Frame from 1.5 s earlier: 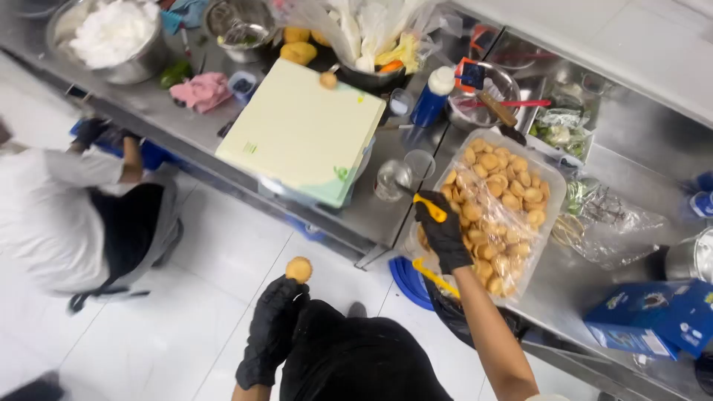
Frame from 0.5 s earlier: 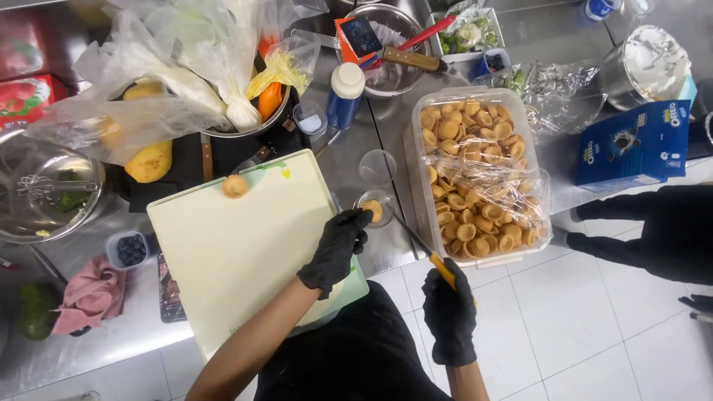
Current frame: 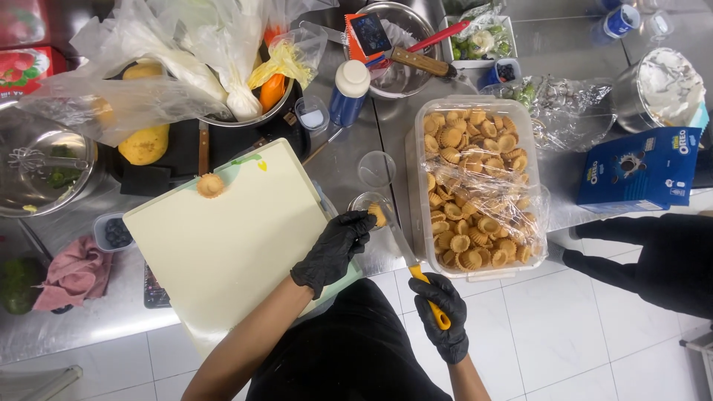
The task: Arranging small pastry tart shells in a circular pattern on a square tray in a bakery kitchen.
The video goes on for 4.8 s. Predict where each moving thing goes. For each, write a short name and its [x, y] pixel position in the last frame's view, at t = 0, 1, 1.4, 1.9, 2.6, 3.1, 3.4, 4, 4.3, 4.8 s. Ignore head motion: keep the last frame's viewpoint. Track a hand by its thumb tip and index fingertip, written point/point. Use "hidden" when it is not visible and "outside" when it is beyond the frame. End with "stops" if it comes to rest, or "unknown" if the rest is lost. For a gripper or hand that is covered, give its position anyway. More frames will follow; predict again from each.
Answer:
yellow-handled knife: [414, 267] [400, 237] [399, 244] [414, 267] [401, 233] [435, 255] [415, 267] [413, 240] [414, 233] [399, 239]
square cream tray: [239, 243] [250, 249] [244, 258] [243, 241] [243, 241] [243, 241] [243, 241] [243, 241] [243, 241] [243, 257]
small pastry tart shell: [375, 214] [184, 210] [172, 220] [191, 201] stops
small pastry tart shell: hidden hidden hidden hidden [406, 178] [371, 211] [377, 210] [360, 225] [181, 239] [159, 238]
left hand: [370, 220]/[372, 221] [192, 231]/[179, 212] [188, 238]/[164, 219] [450, 231]/[457, 219] [395, 188]/[399, 183] [363, 236]/[366, 216] [363, 214]/[368, 215] [356, 253]/[352, 232] [193, 259]/[177, 243] [171, 258]/[159, 245]
right hand: [418, 298]/[417, 284] [413, 253]/[410, 237] [416, 259]/[411, 244] [426, 276]/[414, 261] [413, 246]/[406, 231] [469, 281]/[448, 259] [420, 302]/[419, 281] [442, 252]/[426, 240] [438, 244]/[426, 232] [424, 252]/[411, 238]

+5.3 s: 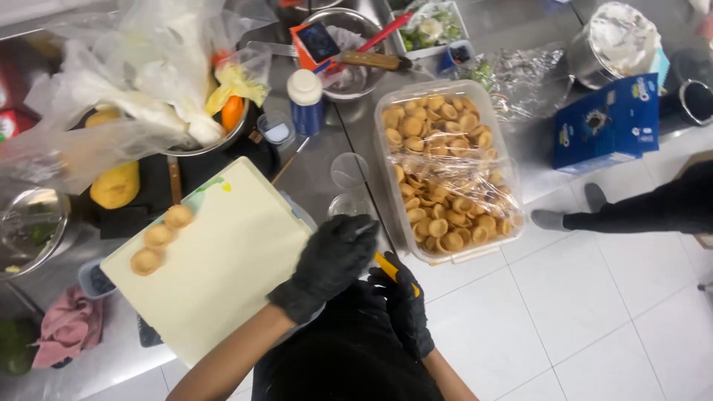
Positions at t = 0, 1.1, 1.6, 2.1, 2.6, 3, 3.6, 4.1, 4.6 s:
yellow-handled knife: [380, 258] [376, 233] [398, 262] [399, 260] [392, 241] [385, 242] [378, 259] [402, 273] [427, 251]
square cream tray: [217, 262] [217, 262] [217, 262] [217, 262] [217, 262] [235, 270] [244, 253] stops
small pastry tart shell: hidden [307, 220] [350, 215] [349, 210] [283, 244] [141, 264] [156, 254] stops
left hand: [368, 252]/[376, 230] [295, 230]/[302, 224] [340, 219]/[345, 218] [337, 222]/[343, 217] [286, 267]/[281, 256] [163, 276]/[145, 264] [316, 233]/[316, 208] [472, 225]/[466, 214] [454, 192]/[449, 190]
right hand: [403, 272]/[389, 256] [397, 241]/[382, 228] [424, 293]/[414, 265] [406, 294]/[400, 270] [418, 254]/[406, 240] [413, 251]/[400, 239] [397, 276]/[387, 257] [407, 290]/[409, 270] [450, 275]/[433, 254]

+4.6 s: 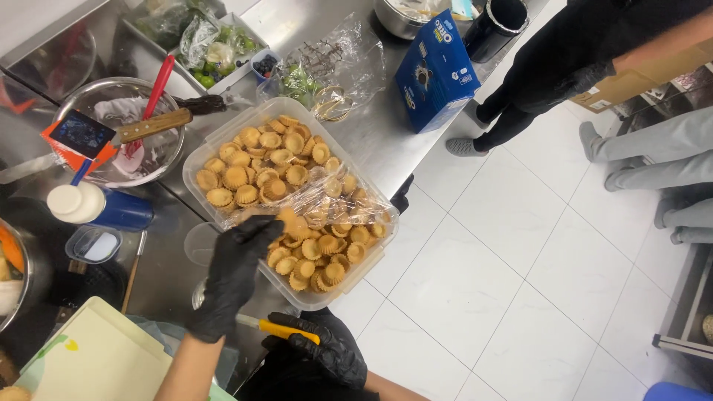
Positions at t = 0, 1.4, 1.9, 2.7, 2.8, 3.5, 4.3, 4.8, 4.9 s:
yellow-handled knife: [262, 324] [358, 292] [364, 284] [325, 285] [324, 291] [427, 233] [400, 221] [359, 216] [354, 215]
clear plastic tub of tart shells: [290, 200] [290, 200] [290, 200] [290, 200] [290, 200] [290, 200] [308, 201] [300, 202] [297, 202]
small pastry tart shell: [290, 222] [249, 267] [206, 281] [47, 357] [43, 357] [74, 360] stops
small pastry tart shell: hidden hidden hidden hidden hidden hidden [284, 225] [216, 259] [233, 257]
left hand: [279, 231]/[280, 227] [222, 291]/[236, 279] [186, 308]/[202, 288] [73, 367]/[54, 360] [71, 366]/[49, 363] [324, 253]/[322, 234] [278, 232]/[276, 220] [222, 262]/[221, 255] [234, 260]/[236, 250]
right hand: [292, 339]/[277, 317] [395, 297]/[375, 280] [400, 288]/[377, 274] [362, 281]/[343, 270] [361, 290]/[343, 277] [466, 261]/[432, 256] [447, 243]/[416, 225] [377, 243]/[373, 223] [371, 241]/[367, 222]

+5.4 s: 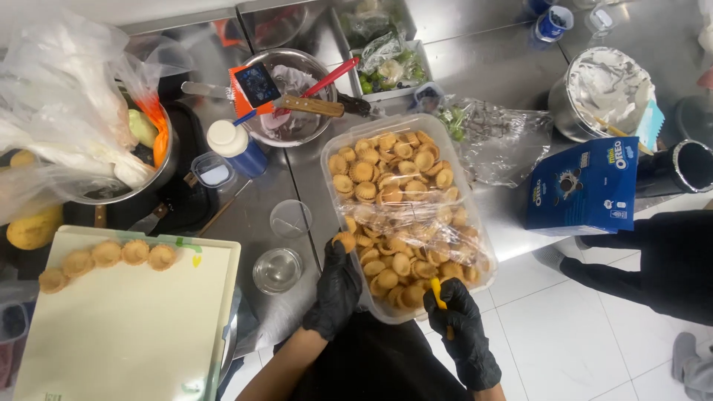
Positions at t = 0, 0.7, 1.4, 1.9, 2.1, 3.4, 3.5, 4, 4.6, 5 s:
yellow-handled knife: [435, 284] [368, 297] [356, 307] [355, 310] [367, 316] [359, 318] [355, 315] [357, 314] [358, 311] [356, 317]
square cream tray: [128, 323] [128, 323] [128, 323] [128, 323] [128, 323] [120, 340] [128, 341] [127, 343] [131, 337] [131, 337]
small clear cup of syrup: [277, 271] [277, 271] [331, 270] [333, 264] stops
small pastry tart shell: [344, 242] [263, 300] [284, 283] [292, 278] [300, 277] [192, 303] [195, 296] [198, 295] [184, 279] [184, 279]
left hand: [331, 249]/[342, 235] [262, 306]/[265, 299] [276, 289]/[281, 277] [278, 287]/[286, 280] [286, 288]/[294, 281] [186, 334]/[186, 303] [178, 329]/[180, 297] [198, 317]/[187, 298] [319, 316]/[325, 293] [402, 262]/[403, 261]
right hand: [436, 319]/[444, 299] [373, 325]/[373, 299] [365, 334]/[362, 298] [363, 325]/[357, 307] [378, 338]/[372, 317] [366, 339]/[362, 311] [363, 340]/[359, 312] [363, 338]/[362, 311] [368, 334]/[367, 311] [365, 342]/[363, 317]

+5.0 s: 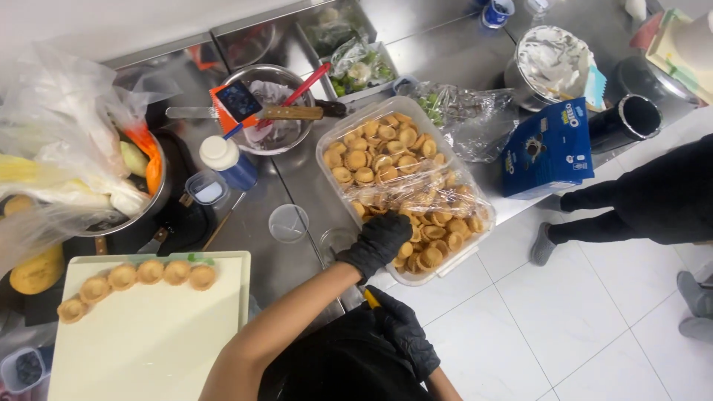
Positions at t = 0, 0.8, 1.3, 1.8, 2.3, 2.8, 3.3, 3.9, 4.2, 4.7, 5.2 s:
yellow-handled knife: [367, 293] [360, 273] [355, 267] [372, 284] [368, 279] [369, 280] [364, 280] [364, 276] [370, 271] [364, 271] [359, 273]
small pastry tart shell: hidden [412, 245] [308, 269] [315, 251] [332, 250] [255, 280] [213, 293] stops
left hand: [403, 232]/[404, 231] [405, 264]/[410, 235] [298, 276]/[303, 265] [302, 260]/[309, 253] [322, 262]/[326, 254] [255, 305]/[249, 284] [211, 320]/[205, 293] [221, 315]/[207, 288] [211, 319]/[196, 293] [148, 285]/[96, 271] [111, 290]/[35, 286]
right hand: [379, 313]/[373, 292] [378, 296]/[376, 279] [365, 277]/[360, 265] [384, 301]/[376, 284] [373, 307]/[379, 295] [373, 300]/[372, 277] [370, 299]/[369, 276] [370, 296]/[368, 273] [375, 293]/[376, 268] [369, 292]/[370, 268] [365, 293]/[364, 269]

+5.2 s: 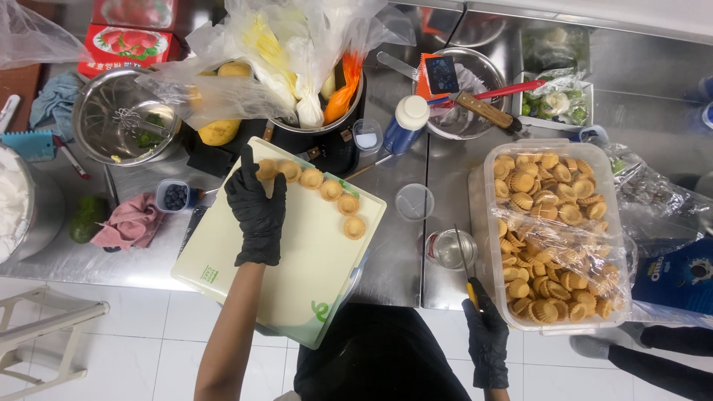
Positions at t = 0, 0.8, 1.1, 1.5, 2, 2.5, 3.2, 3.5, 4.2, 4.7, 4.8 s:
yellow-handled knife: [468, 283] [458, 293] [461, 292] [456, 276] [468, 284] [471, 306] [472, 297] [465, 292] [463, 295] [463, 312] [455, 309]
small pastry tart shell: hidden hidden hidden hidden [459, 223] [448, 242] [457, 249] [364, 253] [344, 245] [348, 238] [348, 238]
left hand: [280, 181]/[245, 148] [521, 273]/[530, 271] [502, 262]/[500, 256] [509, 268]/[521, 276] [451, 220]/[458, 205] [438, 243]/[442, 242] [445, 259]/[448, 251] [352, 272]/[365, 257] [336, 279]/[351, 247] [506, 299]/[531, 280] [528, 293]/[535, 279]
right hand: [465, 304]/[475, 283] [456, 318]/[466, 294] [460, 314]/[469, 291] [459, 292]/[462, 275] [478, 297]/[465, 286] [470, 331]/[478, 313] [469, 317]/[476, 298] [466, 314]/[470, 293] [465, 316]/[468, 297] [460, 319]/[459, 301] [457, 319]/[458, 304]

